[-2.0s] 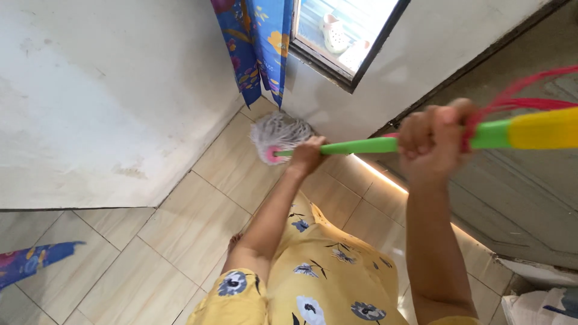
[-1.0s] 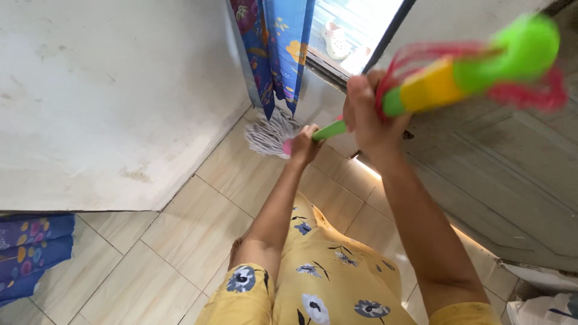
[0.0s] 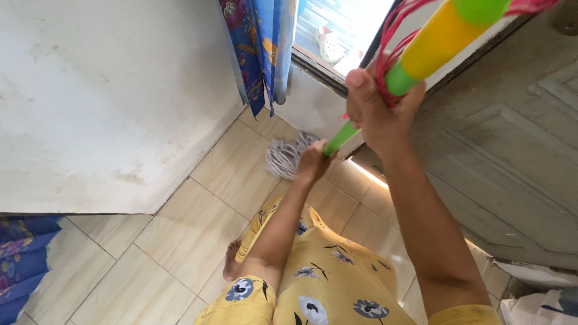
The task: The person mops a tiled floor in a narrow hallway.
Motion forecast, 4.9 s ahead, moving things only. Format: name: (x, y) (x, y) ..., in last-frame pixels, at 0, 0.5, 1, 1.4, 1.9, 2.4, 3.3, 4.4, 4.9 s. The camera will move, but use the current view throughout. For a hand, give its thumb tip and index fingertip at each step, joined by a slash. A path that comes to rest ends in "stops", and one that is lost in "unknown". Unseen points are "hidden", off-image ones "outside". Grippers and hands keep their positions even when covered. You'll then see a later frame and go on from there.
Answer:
string mop with green handle: (333, 145) (292, 136) (291, 147) (303, 145) (341, 154) (358, 165) (274, 161) (325, 147) (304, 144)
left hand: (338, 150)/(328, 148) (298, 137)/(290, 135) (294, 150)/(287, 148) (300, 143)/(296, 143) (339, 154)/(333, 152) (354, 168)/(346, 167) (274, 160)/(267, 156) (325, 149)/(318, 145) (309, 144)/(303, 139)
right hand: (356, 78)/(372, 96) (300, 95)/(324, 108) (320, 60)/(336, 86) (342, 89)/(355, 111) (388, 79)/(390, 109) (403, 81)/(408, 110) (329, 104)/(339, 120) (385, 91)/(389, 102) (316, 115)/(332, 123)

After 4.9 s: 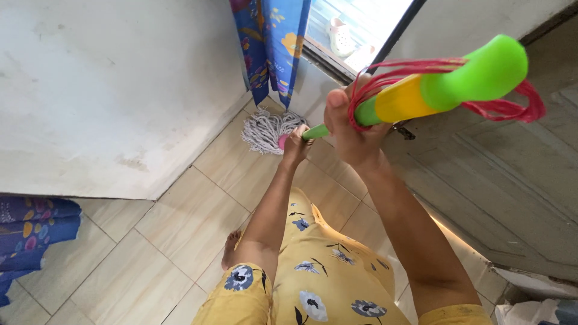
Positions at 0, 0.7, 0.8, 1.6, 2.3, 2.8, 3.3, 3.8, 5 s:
string mop with green handle: (312, 134) (364, 160) (366, 166) (312, 154) (289, 153) (335, 147) (360, 163) (351, 125) (322, 162)
left hand: (316, 136)/(310, 130) (369, 168)/(360, 162) (374, 175)/(365, 169) (313, 155)/(308, 150) (295, 151)/(288, 151) (337, 147)/(334, 146) (364, 171)/(354, 161) (351, 129)/(350, 115) (320, 164)/(313, 158)
right hand: (333, 99)/(348, 108) (410, 66)/(414, 104) (407, 73)/(415, 105) (352, 120)/(367, 125) (319, 128)/(340, 136) (360, 103)/(369, 119) (437, 77)/(439, 86) (548, 85)/(515, 108) (405, 148)/(404, 146)

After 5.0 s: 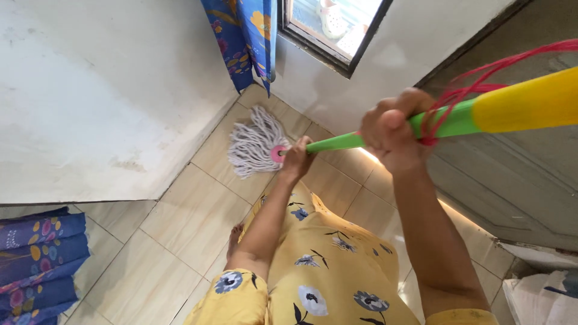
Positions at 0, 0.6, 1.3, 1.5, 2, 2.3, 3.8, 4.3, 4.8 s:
string mop with green handle: (318, 146) (316, 148) (375, 161) (359, 151) (303, 140) (289, 144) (379, 139) (369, 146) (318, 153)
left hand: (318, 149)/(310, 143) (318, 152)/(310, 147) (380, 169)/(372, 166) (362, 156)/(356, 151) (307, 137)/(299, 138) (294, 138)/(286, 142) (379, 146)/(380, 135) (374, 152)/(364, 144) (317, 158)/(308, 151)
right hand: (397, 123)/(397, 121) (359, 78)/(379, 104) (397, 98)/(408, 120) (376, 110)/(399, 129) (338, 118)/(356, 124) (317, 123)/(340, 128) outside/(574, 133) (540, 98)/(518, 117) (471, 92)/(457, 118)

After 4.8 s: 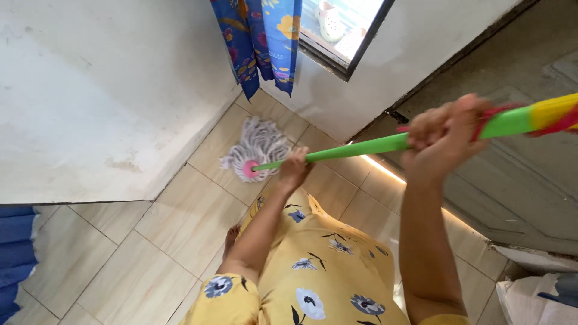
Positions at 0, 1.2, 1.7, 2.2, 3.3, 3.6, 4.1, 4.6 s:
string mop with green handle: (317, 156) (355, 156) (331, 155) (326, 134) (321, 163) (300, 166) (301, 137) (352, 139)
left hand: (316, 160)/(307, 153) (357, 159)/(351, 155) (336, 150)/(326, 154) (336, 122)/(323, 131) (324, 162)/(315, 162) (307, 157)/(295, 163) (311, 132)/(302, 133) (362, 143)/(354, 140)
right hand: (471, 100)/(456, 125) (435, 137)/(436, 138) (444, 109)/(439, 124) (569, 135)/(532, 149) (417, 133)/(408, 140) (357, 160)/(364, 159) (343, 103)/(357, 116) (361, 64)/(374, 91)

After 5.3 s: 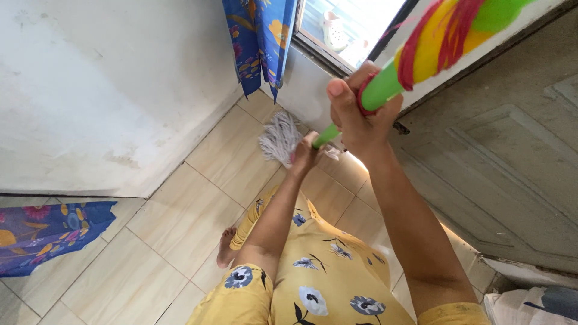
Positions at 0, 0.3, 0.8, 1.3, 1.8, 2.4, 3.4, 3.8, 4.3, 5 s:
string mop with green handle: (322, 139) (300, 129) (290, 113) (292, 133) (326, 126) (314, 147) (325, 126) (339, 129) (326, 113) (306, 134)
left hand: (326, 143)/(320, 139) (311, 135)/(303, 132) (288, 35)/outside outside/(344, 18) outside/(412, 24) (450, 58)/(433, 52) (441, 87)/(413, 77) (366, 23)/(354, 45) outside/(394, 19) (418, 23)/(402, 11)
right hand: (336, 85)/(350, 101) (298, 61)/(314, 80) (275, 56)/(285, 62) (295, 108)/(297, 96) (317, 120)/(329, 107) (297, 143)/(298, 132) (314, 124)/(318, 121) (327, 127)/(338, 118) (313, 111)/(316, 105) (291, 122)/(295, 112)

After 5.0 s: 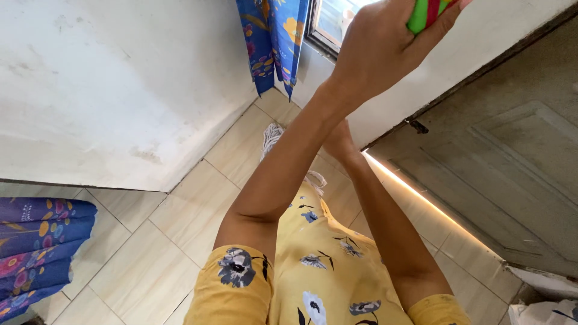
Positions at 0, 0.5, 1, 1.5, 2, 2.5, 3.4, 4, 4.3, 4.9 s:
string mop with green handle: (329, 131) (340, 121) (340, 129) (321, 128) (305, 123) (336, 104) (351, 151) (322, 136) (333, 142) (386, 162)
left hand: (454, 16)/(436, 5) outside/(378, 2) (365, 40)/(349, 33) (421, 92)/(398, 63) (418, 67)/(398, 39) (348, 103)/(339, 94) (345, 155)/(344, 148) (327, 130)/(317, 131) (335, 139)/(327, 138) (386, 165)/(379, 160)
right hand: (312, 120)/(316, 110) (324, 124)/(329, 119) (327, 128)/(334, 116) (314, 122)/(316, 104) (328, 124)/(331, 103) (426, 59)/(428, 33) (411, 108)/(412, 132) outside/(551, 123) outside/(556, 140) outside/(576, 171)

